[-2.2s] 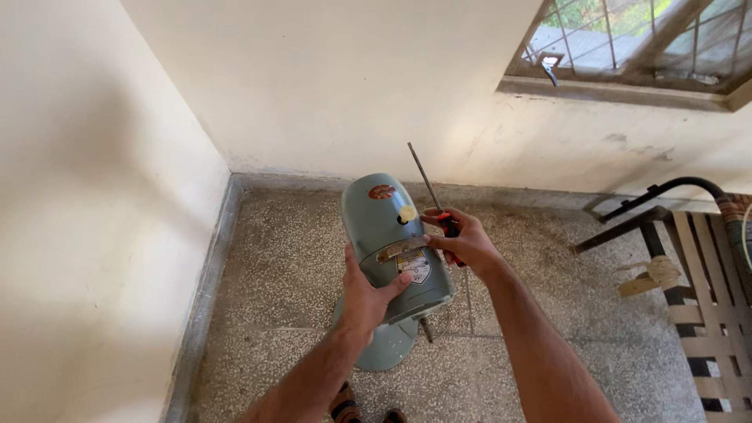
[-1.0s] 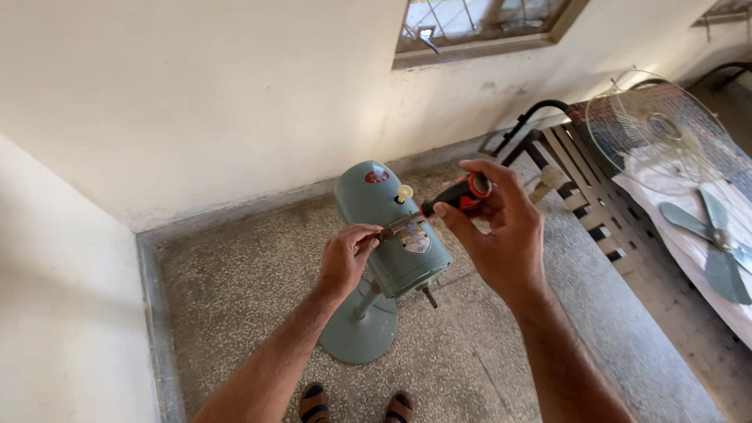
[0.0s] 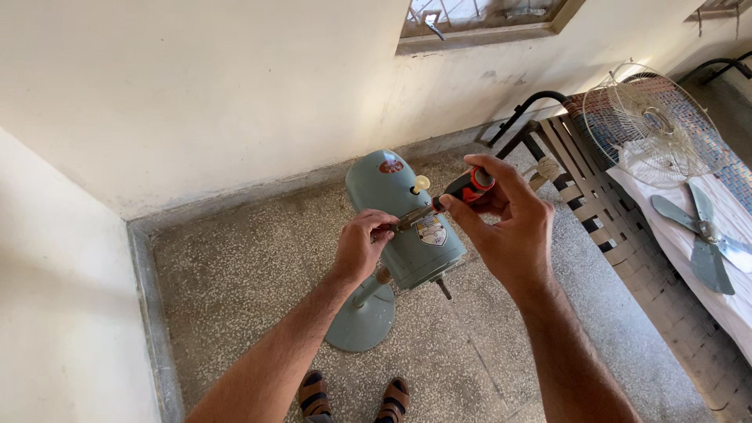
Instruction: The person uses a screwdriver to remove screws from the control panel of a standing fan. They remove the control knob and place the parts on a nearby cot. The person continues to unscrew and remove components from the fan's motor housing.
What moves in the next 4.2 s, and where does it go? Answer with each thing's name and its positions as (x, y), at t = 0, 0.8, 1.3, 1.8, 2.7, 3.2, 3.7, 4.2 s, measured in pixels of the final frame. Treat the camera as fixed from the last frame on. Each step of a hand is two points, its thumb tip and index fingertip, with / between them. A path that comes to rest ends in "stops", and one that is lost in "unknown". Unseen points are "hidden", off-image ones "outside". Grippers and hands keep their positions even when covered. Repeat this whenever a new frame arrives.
red and black screwdriver: (442, 203) (408, 197) (402, 201) (407, 200) (419, 193) (423, 193) stops
right hand: (448, 201)/(469, 159) (396, 211)/(406, 170) (394, 213)/(387, 172) (395, 215)/(402, 177) (415, 190)/(418, 159) (423, 191)/(427, 163) (426, 197)/(428, 165) (418, 198)/(426, 167)

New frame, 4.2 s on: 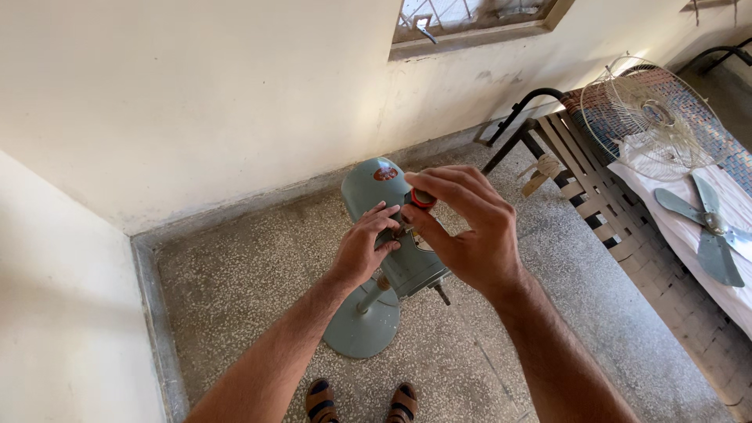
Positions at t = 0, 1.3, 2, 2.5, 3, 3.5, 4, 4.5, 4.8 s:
red and black screwdriver: (416, 204) (419, 210) (424, 205) (426, 208) (428, 211) (429, 215) (431, 207) (433, 209) (476, 233)
left hand: (399, 248)/(397, 230) (398, 249)/(397, 232) (399, 247)/(398, 231) (398, 247)/(397, 232) (398, 248)/(398, 232) (399, 247)/(397, 231) (398, 247)/(397, 232) (401, 250)/(399, 232) (375, 264)/(405, 201)
right hand: (406, 211)/(412, 179) (425, 206)/(425, 180) (414, 213)/(424, 183) (420, 215)/(427, 184) (420, 219)/(431, 186) (418, 222)/(423, 187) (423, 215)/(430, 176) (435, 212)/(443, 172) (502, 228)/(539, 207)

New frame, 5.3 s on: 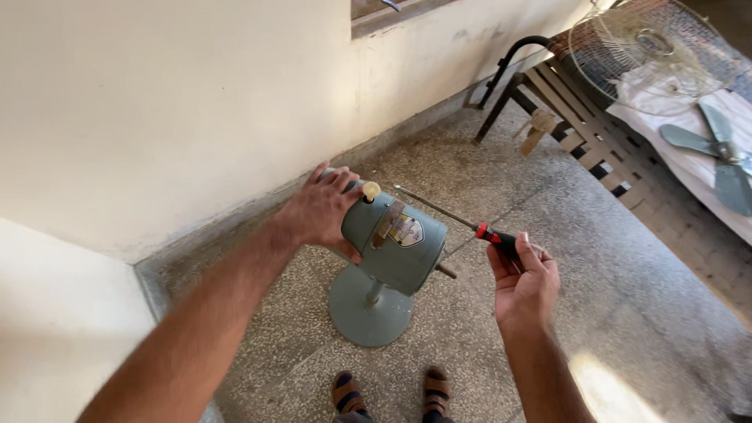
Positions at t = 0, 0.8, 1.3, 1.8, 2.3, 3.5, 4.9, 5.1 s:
red and black screwdriver: (479, 230) (482, 230) (511, 255) (509, 265) (499, 259) (484, 255) (460, 245) (461, 243)
grey-blue pedestal fan motor housing: (382, 230) (365, 231) (359, 247) (359, 262) stops
small metal screw: hidden (407, 247) (407, 247) (407, 247) (407, 247) (395, 256) (390, 261) (390, 261)
left hand: (356, 269)/(368, 186) (394, 257)/(325, 232) (381, 270)/(313, 240) (400, 265)/(395, 234) (397, 257)/(396, 237) (389, 253)/(391, 237) (386, 245)/(385, 235) (386, 245)/(385, 235)
right hand: (527, 236)/(529, 245) (524, 228)/(526, 235) (555, 259)/(557, 244) (553, 276)/(573, 252) (548, 262)/(562, 250) (527, 253)/(546, 235) (503, 238)/(522, 207) (506, 238)/(523, 208)

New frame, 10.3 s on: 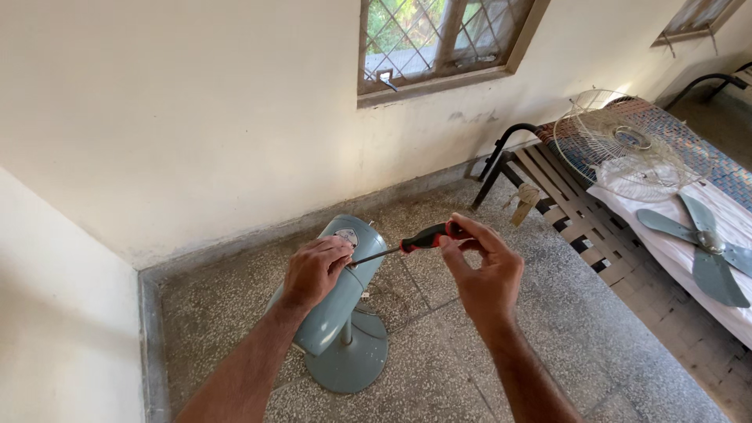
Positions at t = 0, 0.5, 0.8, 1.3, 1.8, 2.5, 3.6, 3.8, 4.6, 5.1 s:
red and black screwdriver: (407, 246) (405, 249) (405, 249) (408, 253) (412, 247) (410, 248) (409, 247) (408, 250) (415, 252) (469, 261)
small metal screw: (351, 264) (350, 265) (348, 264) (350, 266) (352, 258) (351, 257) (351, 259) (350, 260) (355, 257) (369, 262)
left hand: (350, 259)/(350, 252) (349, 260)/(349, 253) (350, 260)/(350, 252) (350, 262)/(341, 231) (335, 278)/(311, 245) (333, 278)/(310, 249) (332, 278)/(308, 249) (333, 279)/(310, 250) (352, 264)/(357, 256) (359, 262)/(360, 256)
right hand: (445, 245)/(456, 218) (447, 247)/(455, 222) (441, 246)/(449, 225) (446, 250)/(460, 228) (454, 245)/(467, 222) (449, 248)/(461, 224) (447, 251)/(461, 223) (443, 251)/(457, 227) (456, 252)/(467, 227) (511, 240)/(517, 223)

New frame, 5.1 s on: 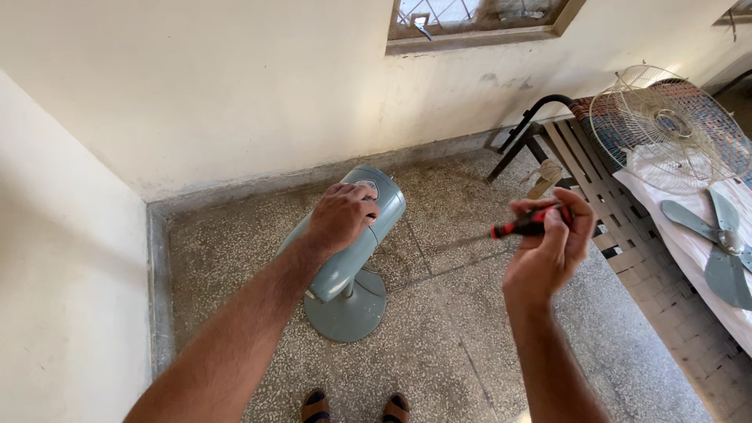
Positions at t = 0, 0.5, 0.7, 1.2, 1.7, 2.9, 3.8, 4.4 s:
red and black screwdriver: (496, 233) (448, 270) (452, 282) (575, 335) outside outside outside outside
small metal screw: (385, 223) (403, 230) (419, 245) (551, 289) outside outside outside outside
left hand: (374, 222)/(375, 215) (391, 228)/(396, 216) (406, 243)/(411, 231) (546, 297)/(553, 277) (733, 353)/(732, 341) outside outside outside
right hand: (548, 215)/(558, 197) (425, 238)/(428, 229) (423, 254)/(425, 244) (562, 296)/(558, 291) outside outside outside outside

